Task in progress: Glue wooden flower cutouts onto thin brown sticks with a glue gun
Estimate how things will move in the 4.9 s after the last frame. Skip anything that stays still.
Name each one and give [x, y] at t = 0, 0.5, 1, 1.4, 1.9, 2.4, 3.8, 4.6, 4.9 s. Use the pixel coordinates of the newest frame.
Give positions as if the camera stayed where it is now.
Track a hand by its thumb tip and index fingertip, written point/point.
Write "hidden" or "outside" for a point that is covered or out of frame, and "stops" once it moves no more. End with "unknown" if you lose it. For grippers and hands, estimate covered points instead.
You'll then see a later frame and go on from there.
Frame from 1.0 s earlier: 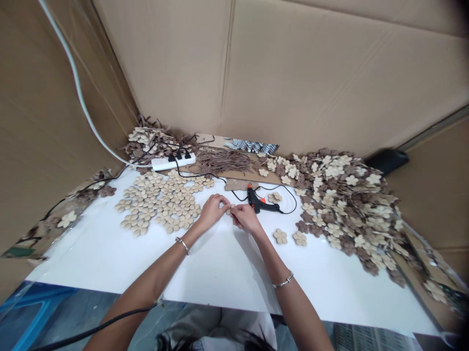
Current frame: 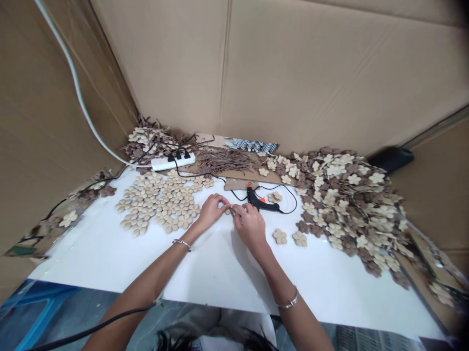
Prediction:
right hand: [238, 213]/[233, 207] [237, 218]/[231, 209] [236, 216]/[230, 208] [236, 216]/[230, 207] [237, 215]/[230, 207] [235, 211]/[235, 201] [234, 203]/[232, 196] [236, 204]/[236, 208] [236, 206]/[235, 208]

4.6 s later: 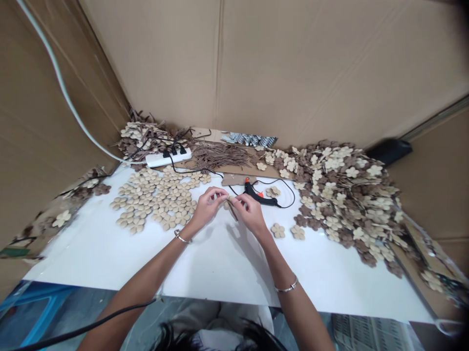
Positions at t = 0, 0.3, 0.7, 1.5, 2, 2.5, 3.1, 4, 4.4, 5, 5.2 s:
black and orange glue gun: [254, 195] [254, 195] [254, 195] [254, 195] [254, 195] [254, 195] [251, 196] [248, 208] [246, 208] stops
thin brown stick: [232, 210] [228, 201] [228, 200] [227, 200] [226, 203] [230, 204] [232, 206] [237, 207] stops
right hand: [234, 199]/[234, 204] [234, 202]/[233, 204] [234, 203]/[231, 201] [230, 208]/[228, 206] [226, 212]/[223, 208] [248, 202]/[239, 196] [266, 203]/[260, 194] [258, 209]/[258, 212] stops

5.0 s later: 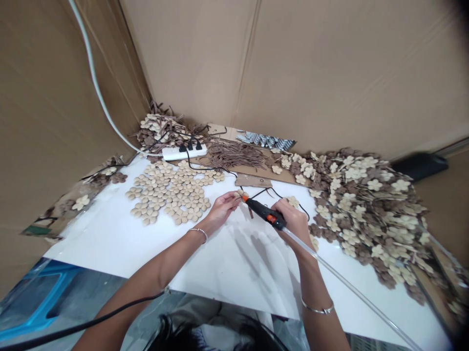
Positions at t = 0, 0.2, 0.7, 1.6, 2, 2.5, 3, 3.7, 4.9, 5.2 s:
black and orange glue gun: [267, 214] [267, 213] [275, 209] [265, 197] [272, 198] stops
beige wooden flower cutout: [241, 196] [241, 196] [243, 196] [242, 196] [245, 201] [246, 200] [247, 201] [245, 211] hidden hidden
thin brown stick: [250, 212] [250, 211] [249, 209] [248, 208] [252, 218] [253, 218] [256, 219] hidden hidden hidden
left hand: [241, 200]/[238, 196] [241, 200]/[239, 195] [240, 199]/[239, 196] [240, 200]/[239, 195] [244, 202]/[242, 197] [244, 204]/[244, 199] [245, 205]/[245, 201] [246, 211]/[244, 209] [188, 175]/[184, 176] [202, 196]/[201, 195]
right hand: [276, 214]/[274, 218] [276, 214]/[274, 217] [275, 214]/[278, 215] [275, 203]/[271, 193] [247, 202]/[251, 191] [248, 203]/[247, 202] [248, 204]/[248, 204] [249, 209]/[247, 208] [277, 202]/[272, 203] [281, 211]/[273, 195]

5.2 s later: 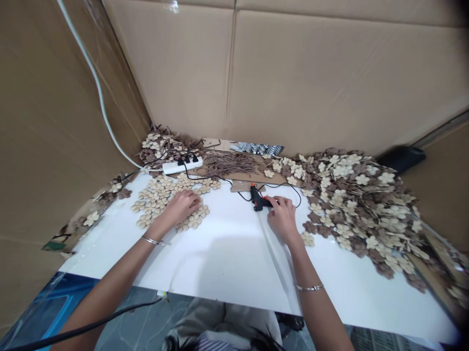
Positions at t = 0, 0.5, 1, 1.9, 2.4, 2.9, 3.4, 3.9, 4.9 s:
black and orange glue gun: [258, 200] [264, 198] [251, 206] [246, 208] [246, 209] [258, 198] [263, 192] [260, 199] [259, 200]
beige wooden flower cutout: hidden [230, 207] [228, 206] [227, 206] [227, 206] [229, 206] [229, 206] [211, 219] [211, 219]
left hand: [200, 204]/[199, 203] [230, 215]/[232, 212] [229, 223]/[235, 211] [227, 224]/[233, 212] [227, 224]/[234, 212] [227, 223]/[233, 212] [226, 225]/[233, 216] [236, 178]/[238, 178] [258, 180]/[254, 180]
right hand: [275, 211]/[267, 197] [270, 205]/[266, 197] [250, 214]/[251, 213] [251, 217]/[251, 217] [251, 217]/[251, 216] [257, 205]/[262, 208] [263, 197]/[266, 197] [271, 206]/[267, 194] [253, 193]/[253, 188]

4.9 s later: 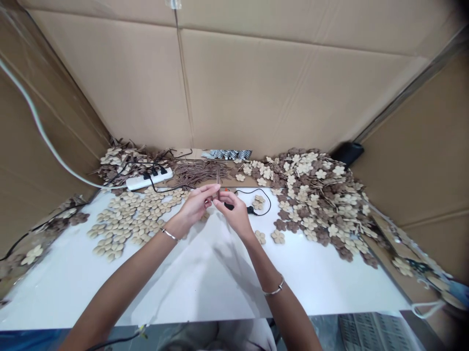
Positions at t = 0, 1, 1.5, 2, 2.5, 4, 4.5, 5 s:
thin brown stick: [218, 185] [196, 217] [200, 216] [196, 220] [199, 221] [203, 221] [212, 225] [211, 227]
left hand: [219, 187]/[218, 187] [194, 206]/[195, 206] [195, 206]/[197, 208] [194, 207]/[193, 212] [195, 205]/[195, 212] [198, 206]/[198, 211] [198, 209]/[201, 210] [200, 212]/[202, 213]
right hand: [217, 200]/[218, 195] [197, 210]/[200, 212] [197, 212]/[201, 214] [198, 210]/[201, 212] [198, 211]/[195, 217] [199, 210]/[197, 218] [205, 213]/[207, 219] [202, 215]/[205, 221]

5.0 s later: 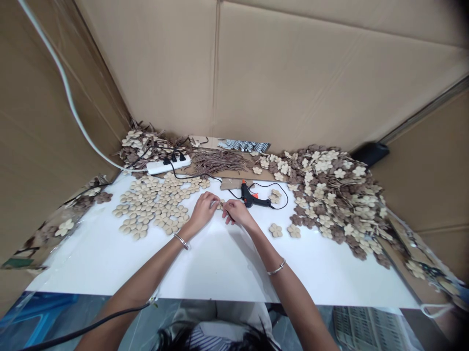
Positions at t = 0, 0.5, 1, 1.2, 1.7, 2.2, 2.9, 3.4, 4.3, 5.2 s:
thin brown stick: [229, 216] [229, 216] [230, 216] [229, 216] [229, 216] [229, 216] hidden hidden [224, 208] [226, 213]
right hand: [220, 204]/[223, 210] [219, 204]/[224, 211] [220, 204]/[224, 211] [220, 204]/[224, 211] [220, 205]/[223, 212] [220, 206]/[223, 213] [226, 211]/[220, 206] stops

